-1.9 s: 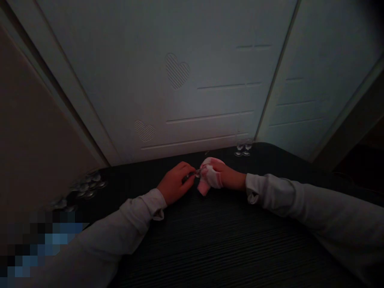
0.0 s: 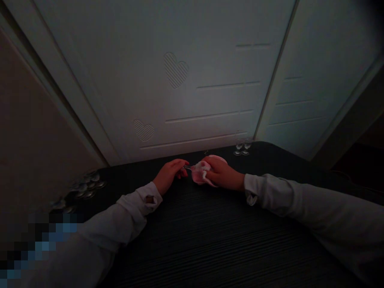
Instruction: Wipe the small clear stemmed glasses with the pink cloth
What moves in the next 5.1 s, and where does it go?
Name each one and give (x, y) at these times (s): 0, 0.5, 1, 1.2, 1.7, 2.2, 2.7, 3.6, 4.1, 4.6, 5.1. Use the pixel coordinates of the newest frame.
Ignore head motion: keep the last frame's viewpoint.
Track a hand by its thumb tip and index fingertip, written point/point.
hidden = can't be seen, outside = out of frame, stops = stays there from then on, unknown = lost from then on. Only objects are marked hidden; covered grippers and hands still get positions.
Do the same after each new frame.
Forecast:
right hand: (202, 172)/(203, 172) (201, 175)/(202, 178) (202, 178)/(205, 180) (202, 178)/(206, 180) (201, 175)/(204, 178) stops

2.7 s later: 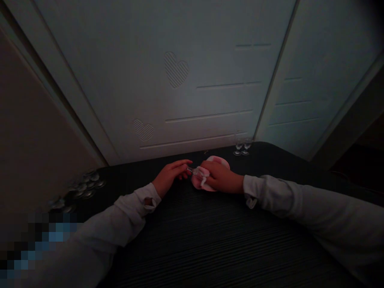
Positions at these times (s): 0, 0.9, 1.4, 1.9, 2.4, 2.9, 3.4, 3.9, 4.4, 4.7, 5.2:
right hand: (200, 176)/(202, 178) (203, 177)/(202, 178) (200, 175)/(202, 178) (200, 175)/(203, 178) (201, 176)/(202, 178) (200, 175)/(203, 178) (200, 176)/(204, 179) (201, 176)/(203, 178) (202, 175)/(197, 163) (202, 173)/(200, 168) (202, 172)/(205, 169)

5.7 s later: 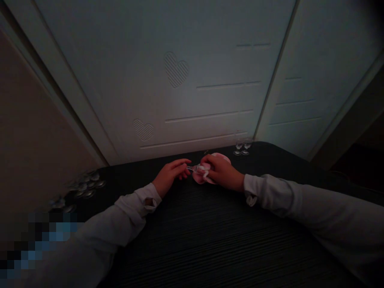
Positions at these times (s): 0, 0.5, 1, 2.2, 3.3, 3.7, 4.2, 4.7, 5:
left hand: (187, 166)/(191, 163) (187, 165)/(192, 163) (187, 165)/(192, 163) (189, 166)/(194, 161) (189, 167)/(194, 161) (189, 168)/(194, 162) (189, 167)/(194, 162) (194, 173)/(189, 175) (197, 179)/(198, 175)
right hand: (202, 171)/(201, 167) (201, 171)/(198, 170) (199, 172)/(206, 176) (200, 174)/(207, 180) (200, 175)/(206, 180) (201, 176)/(207, 179) (200, 174)/(207, 179) (200, 176)/(203, 180) (201, 177)/(201, 180)

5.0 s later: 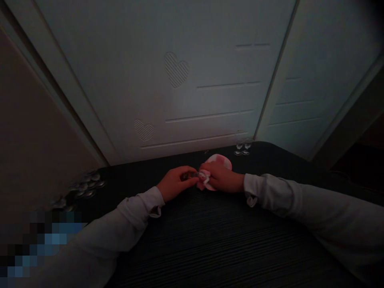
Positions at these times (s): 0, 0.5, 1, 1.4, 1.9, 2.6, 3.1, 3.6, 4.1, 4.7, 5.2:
small clear stemmed glass: (193, 175) (194, 177) (190, 169) (193, 169) (184, 138) (161, 107) (161, 108) (161, 116) (165, 122) (163, 120) (158, 115)
pink and white striped cloth: (210, 174) (212, 173) (208, 173) (208, 175) (200, 160) (176, 124) (175, 126) (175, 126) (203, 138) (182, 139) (181, 146)
left hand: (198, 179)/(198, 175) (199, 182)/(201, 178) (196, 175)/(195, 172) (194, 177)/(196, 170) (185, 145)/(189, 142) (163, 115)/(169, 116) (162, 114)/(157, 110) (160, 119)/(154, 121) (157, 125)/(152, 126) (162, 122)/(155, 126) (162, 121)/(160, 123)
right hand: (202, 177)/(202, 180) (203, 172)/(202, 178) (201, 173)/(198, 170) (201, 177)/(198, 173) (190, 138)/(191, 134) (185, 92)/(187, 92) (175, 109)/(173, 91) (178, 93)/(187, 94) (184, 88)/(188, 86) (173, 115)/(168, 112) (169, 136)/(167, 134)

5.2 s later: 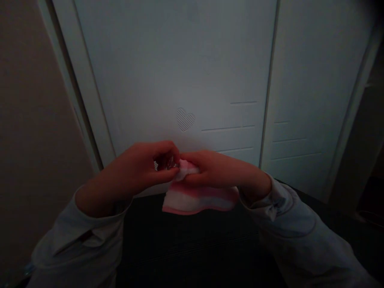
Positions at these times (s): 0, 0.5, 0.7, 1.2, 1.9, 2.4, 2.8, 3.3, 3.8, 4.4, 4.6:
small clear stemmed glass: (174, 163) (173, 163) (172, 162) (173, 161) (171, 162) (172, 167) (178, 177) (178, 171) (176, 161) (173, 163) (172, 162)
pink and white striped cloth: (194, 191) (194, 184) (192, 186) (198, 181) (202, 206) (206, 217) (197, 211) (206, 205) (203, 188) (196, 192) (197, 192)
left hand: (178, 169)/(175, 169) (172, 167)/(171, 166) (170, 166)/(169, 165) (170, 164)/(170, 163) (175, 169)/(175, 168) (179, 176)/(177, 173) (176, 182)/(174, 181) (176, 173)/(173, 173) (174, 165)/(170, 165) stops
right hand: (182, 181)/(180, 178) (179, 176)/(176, 164) (175, 171)/(176, 164) (182, 160)/(189, 172) (190, 159)/(189, 164) (198, 168)/(198, 173) (193, 178)/(187, 177) (183, 178)/(187, 184) (178, 178)/(181, 170) (180, 164)/(177, 175) (176, 167)/(178, 176)

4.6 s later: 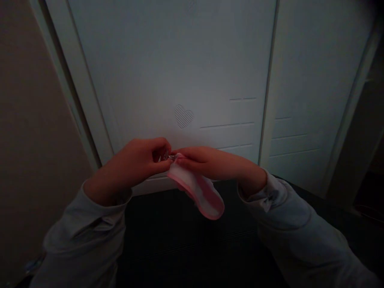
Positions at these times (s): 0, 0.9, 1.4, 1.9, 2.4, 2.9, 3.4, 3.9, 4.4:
small clear stemmed glass: (172, 158) (180, 154) (179, 145) (176, 136) (178, 138) (173, 145) (169, 144) (165, 147) (166, 140)
pink and white striped cloth: (195, 186) (202, 178) (201, 169) (190, 165) (196, 166) (193, 150) (189, 146) (191, 148) (186, 134)
left hand: (171, 161)/(168, 161) (184, 160)/(180, 156) (179, 152)/(176, 144) (178, 143)/(174, 131) (180, 146)/(177, 134) (179, 152)/(177, 144) (184, 149)/(184, 144) (180, 150)/(181, 144) (185, 143)/(184, 135)
right hand: (176, 162)/(177, 171) (181, 162)/(180, 162) (182, 157)/(183, 143) (179, 147)/(182, 128) (181, 153)/(180, 153) (180, 150)/(181, 153) (178, 149)/(176, 149) (181, 156)/(171, 125) (184, 138)/(179, 140)

